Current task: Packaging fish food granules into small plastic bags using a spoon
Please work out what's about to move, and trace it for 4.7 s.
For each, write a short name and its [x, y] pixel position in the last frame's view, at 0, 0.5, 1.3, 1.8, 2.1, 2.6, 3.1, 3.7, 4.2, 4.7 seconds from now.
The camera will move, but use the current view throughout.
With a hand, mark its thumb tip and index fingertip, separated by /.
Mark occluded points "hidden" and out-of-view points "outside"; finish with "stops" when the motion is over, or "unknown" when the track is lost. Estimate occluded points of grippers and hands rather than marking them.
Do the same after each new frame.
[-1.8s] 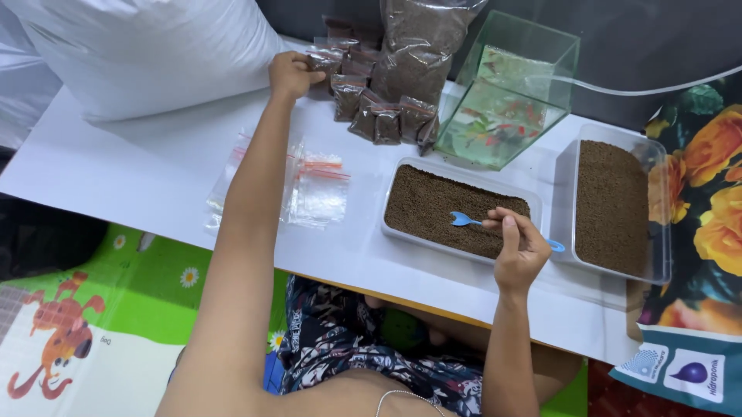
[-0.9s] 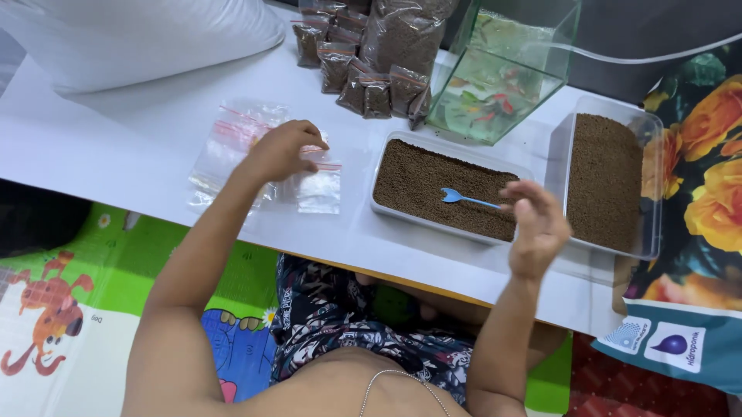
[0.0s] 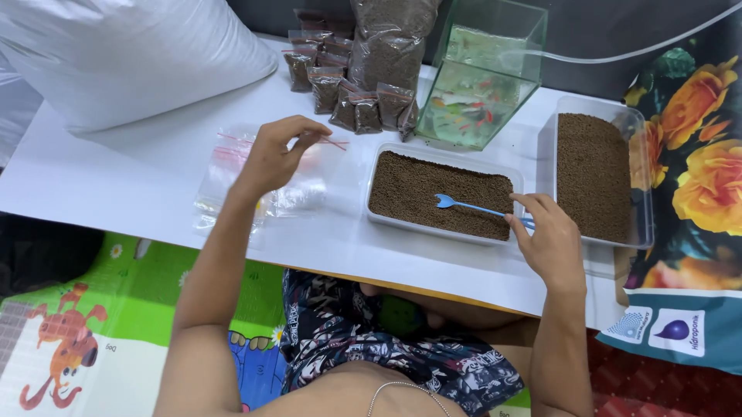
blue plastic spoon: [487, 212] [496, 205] [490, 190] [495, 201] stops
small clear zip bag: [321, 160] [302, 167] [326, 146] [472, 176] [461, 162] [463, 179] [458, 177] [482, 184] [483, 194] [470, 185]
left hand: [320, 136]/[329, 134] [300, 154]/[301, 143] [324, 140]/[321, 121] [452, 175]/[457, 168] [446, 196]/[453, 189] [451, 201]/[451, 196] [447, 200]/[449, 196] [451, 198]/[455, 196] [446, 202]/[455, 195] [443, 194]/[452, 181]
right hand: [510, 214]/[512, 197] [517, 212]/[519, 200] [508, 181]/[521, 176] [468, 187]/[478, 172] [453, 187]/[475, 165] [458, 191]/[461, 188] [454, 194]/[461, 190] [452, 194]/[461, 190] [452, 202]/[455, 202] [451, 201]/[458, 196]

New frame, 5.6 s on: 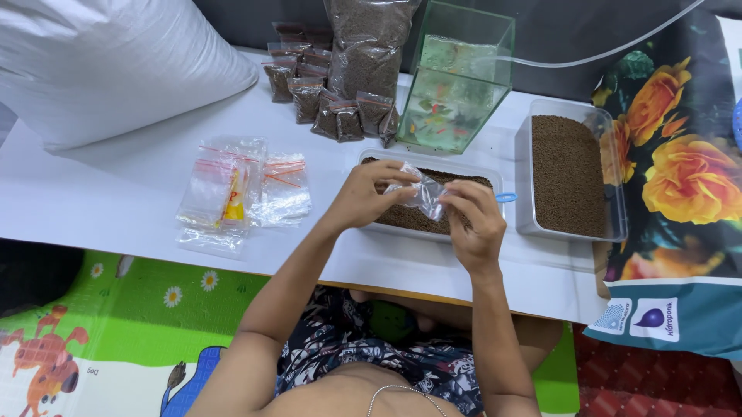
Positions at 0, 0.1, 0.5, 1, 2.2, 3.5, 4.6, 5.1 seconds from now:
blue plastic spoon: [474, 199] [474, 199] [474, 199] [474, 199] [460, 181] [492, 192] [482, 175] [502, 184]
small clear zip bag: [422, 193] [425, 193] [414, 187] [411, 199] [404, 182] stops
left hand: [417, 192]/[419, 177] [416, 191]/[415, 172] [404, 183]/[402, 157] [421, 217]/[427, 179] [418, 197]/[412, 160] [418, 198]/[413, 162] [418, 208]/[420, 169] [418, 205]/[418, 167]
right hand: [445, 200]/[439, 199] [449, 197]/[446, 197] [438, 193]/[463, 189] [426, 197]/[437, 192] [491, 162]/[478, 170] [523, 187]/[509, 191] [535, 168]/[517, 168] [542, 177]/[524, 181]

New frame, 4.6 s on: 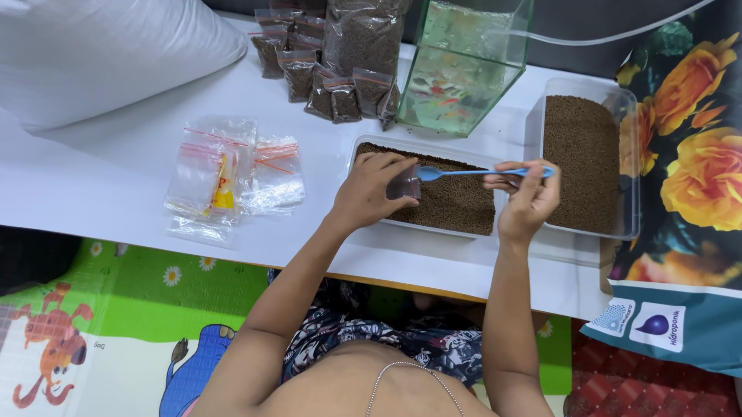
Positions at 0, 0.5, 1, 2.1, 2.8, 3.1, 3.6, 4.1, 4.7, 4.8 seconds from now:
blue plastic spoon: [485, 173] [507, 183] [483, 178] [481, 178] [497, 182] [484, 195] [477, 186] [477, 185] [490, 181] [488, 182]
right hand: [544, 166]/[524, 164] [552, 176]/[531, 178] [541, 170]/[521, 169] [539, 175]/[521, 172] [545, 182]/[536, 182] [537, 190]/[522, 185] [525, 194]/[508, 188] [528, 193]/[512, 187] [528, 176]/[517, 175] [517, 171]/[512, 175]

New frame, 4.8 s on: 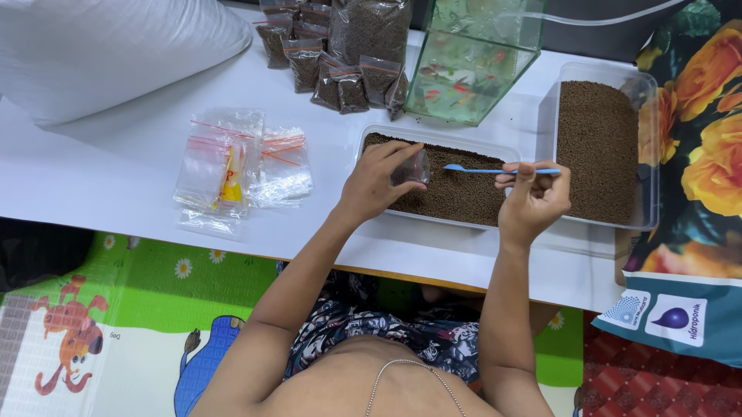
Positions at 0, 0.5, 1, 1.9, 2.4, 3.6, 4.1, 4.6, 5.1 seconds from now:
blue plastic spoon: [501, 171] [506, 175] [513, 184] stops
small clear zip bag: [412, 168] [411, 166] [411, 165] [411, 166] [412, 166] [413, 167] [411, 164] [411, 170] [435, 158]
left hand: [421, 186]/[423, 144] [422, 184]/[423, 140] [421, 182]/[421, 139] [423, 183]/[424, 140] [422, 183]/[424, 141] [425, 187]/[427, 144] [425, 183]/[422, 136] [427, 187]/[432, 152] [426, 173]/[408, 106]
right hand: [532, 159]/[527, 164] [516, 153]/[544, 137] [460, 154]/[463, 153] [440, 167]/[439, 164] [449, 154]/[445, 158] [506, 119]/[508, 124] [535, 100]/[534, 100] [425, 174]/[434, 138] [453, 160]/[460, 124]

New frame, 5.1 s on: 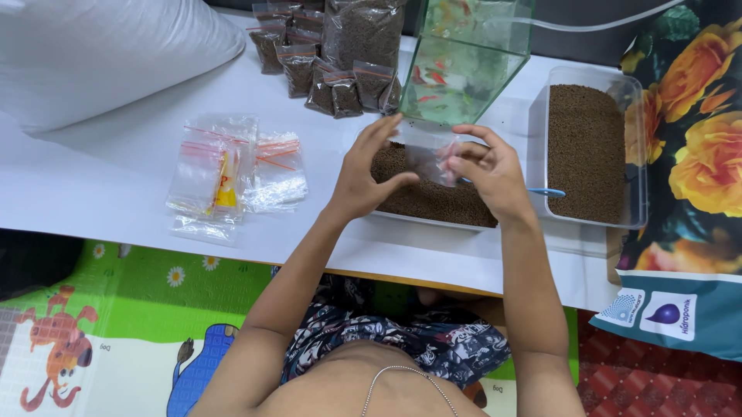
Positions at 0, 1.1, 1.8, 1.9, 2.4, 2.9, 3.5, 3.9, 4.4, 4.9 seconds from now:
blue plastic spoon: [508, 188] [508, 188] [508, 188] [508, 188] [508, 188] [508, 188] [505, 192] [493, 191] [490, 181] [463, 172]
small clear zip bag: [429, 162] [402, 169] [404, 174] [402, 175] [414, 163] [409, 179] [380, 152] [402, 175] stops
left hand: [420, 177]/[401, 111] [420, 189]/[422, 141] [414, 197]/[420, 154] [413, 194]/[420, 155] [396, 170]/[407, 138] [418, 196]/[421, 157] [390, 152]/[390, 128] [421, 194]/[416, 151] [419, 193]/[412, 150] [415, 197]/[415, 154]
right hand: [447, 163]/[452, 129] [419, 168]/[429, 139] [410, 179]/[416, 164] [407, 182]/[416, 163] [420, 173]/[437, 154] [420, 182]/[423, 168] [537, 192]/[540, 182] [522, 173]/[532, 166] [526, 188]/[536, 183] [496, 158]/[484, 161]

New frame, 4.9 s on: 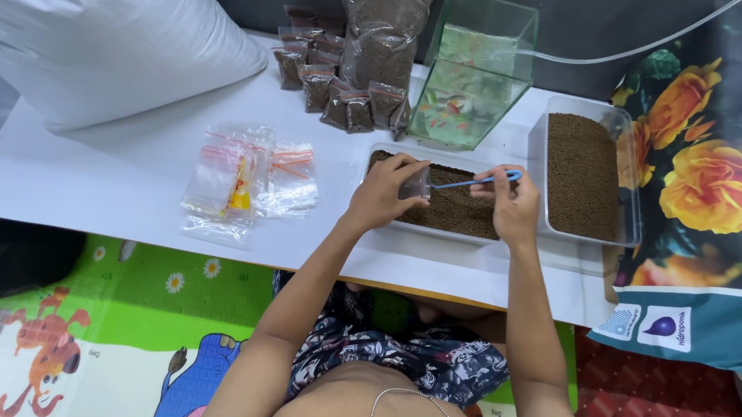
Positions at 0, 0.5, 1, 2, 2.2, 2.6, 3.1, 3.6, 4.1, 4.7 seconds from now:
blue plastic spoon: [472, 183] [489, 188] [501, 181] [500, 179] [471, 197] [496, 187] [478, 199] [491, 182] [481, 199] [500, 182]
right hand: [504, 169]/[492, 173] [531, 172]/[522, 171] [555, 177]/[540, 175] [555, 178]/[539, 179] [499, 176]/[488, 188] [547, 178]/[534, 182] [507, 177]/[493, 189] [546, 179]/[527, 182] [511, 178]/[498, 188] [557, 185]/[540, 185]

